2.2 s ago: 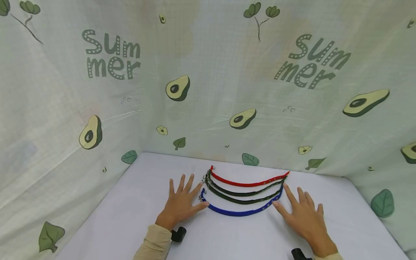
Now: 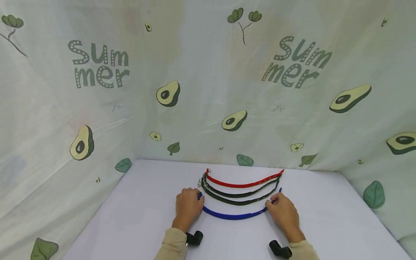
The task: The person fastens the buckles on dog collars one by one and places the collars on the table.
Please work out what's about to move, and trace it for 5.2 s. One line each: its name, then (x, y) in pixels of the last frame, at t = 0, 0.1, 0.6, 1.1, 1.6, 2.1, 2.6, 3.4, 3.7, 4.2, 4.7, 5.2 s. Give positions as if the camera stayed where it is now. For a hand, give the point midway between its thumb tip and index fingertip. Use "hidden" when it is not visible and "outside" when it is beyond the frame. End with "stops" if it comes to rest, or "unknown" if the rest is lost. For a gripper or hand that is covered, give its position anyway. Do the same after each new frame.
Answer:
blue dog collar: (237, 217) (236, 217) (238, 216) (240, 219) (243, 226) (242, 230) (243, 236) (242, 236) (242, 236) (242, 237) (241, 240) (238, 239)
left hand: (202, 198) (201, 199) (200, 192) (203, 187) (210, 188) (211, 187) (214, 188) (220, 187) (222, 188) (225, 189) (231, 193) (229, 193)
right hand: (274, 204) (274, 204) (278, 199) (283, 194) (277, 192) (269, 193) (260, 196) (248, 197) (245, 199) (243, 199) (241, 200) (240, 199)

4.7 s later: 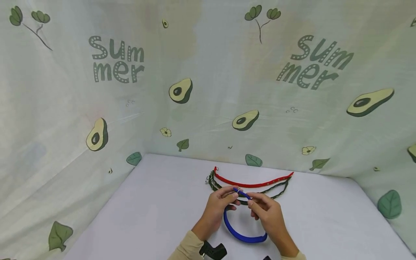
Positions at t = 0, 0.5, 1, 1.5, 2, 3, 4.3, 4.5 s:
blue dog collar: (248, 240) (246, 239) (246, 239) (248, 238) (246, 232) (245, 229) (246, 235) (246, 235)
left hand: (240, 193) (238, 192) (244, 196) (244, 194) (238, 189) (246, 197) (250, 199) (250, 201)
right hand: (250, 200) (249, 199) (245, 200) (245, 202) (248, 205) (255, 196) (262, 188) (261, 188)

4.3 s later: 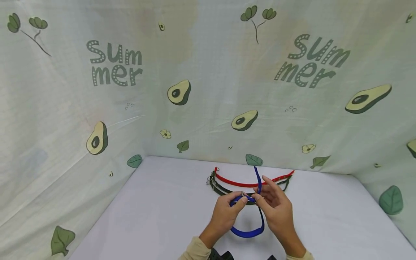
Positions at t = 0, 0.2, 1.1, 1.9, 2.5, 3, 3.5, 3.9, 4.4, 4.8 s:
left hand: (250, 199) (250, 201) (249, 198) (250, 200) (248, 198) (246, 197) (244, 194) (247, 196) (243, 192) (240, 192)
right hand: (261, 187) (261, 188) (259, 192) (259, 195) (255, 196) (249, 199) (249, 197) (247, 199) (249, 198) (250, 198)

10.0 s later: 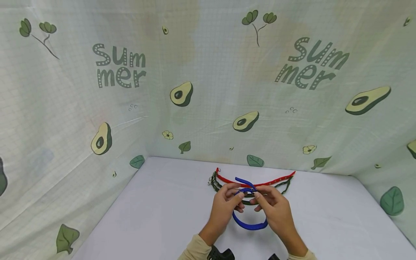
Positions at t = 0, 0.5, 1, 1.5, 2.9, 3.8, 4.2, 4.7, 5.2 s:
blue dog collar: (250, 227) (248, 227) (246, 225) (244, 228) (243, 232) (242, 230) (241, 230) (241, 229) (241, 227)
right hand: (258, 193) (258, 194) (257, 194) (256, 192) (256, 195) (256, 197) (254, 196) (255, 196) (250, 195)

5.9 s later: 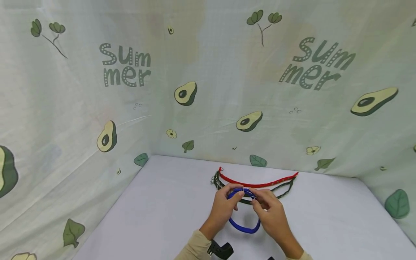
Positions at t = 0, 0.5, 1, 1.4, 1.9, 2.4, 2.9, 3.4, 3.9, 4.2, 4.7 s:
blue dog collar: (244, 230) (246, 233) (248, 232) (248, 233) (241, 228) (223, 220) (214, 218) (204, 216) (199, 214) stops
left hand: (246, 192) (246, 194) (246, 195) (245, 196) (234, 193) (215, 190) (206, 190) (195, 193) (190, 194) stops
right hand: (253, 197) (254, 196) (256, 195) (256, 197) (255, 196) (240, 208) (230, 207) (221, 206) (214, 204) stops

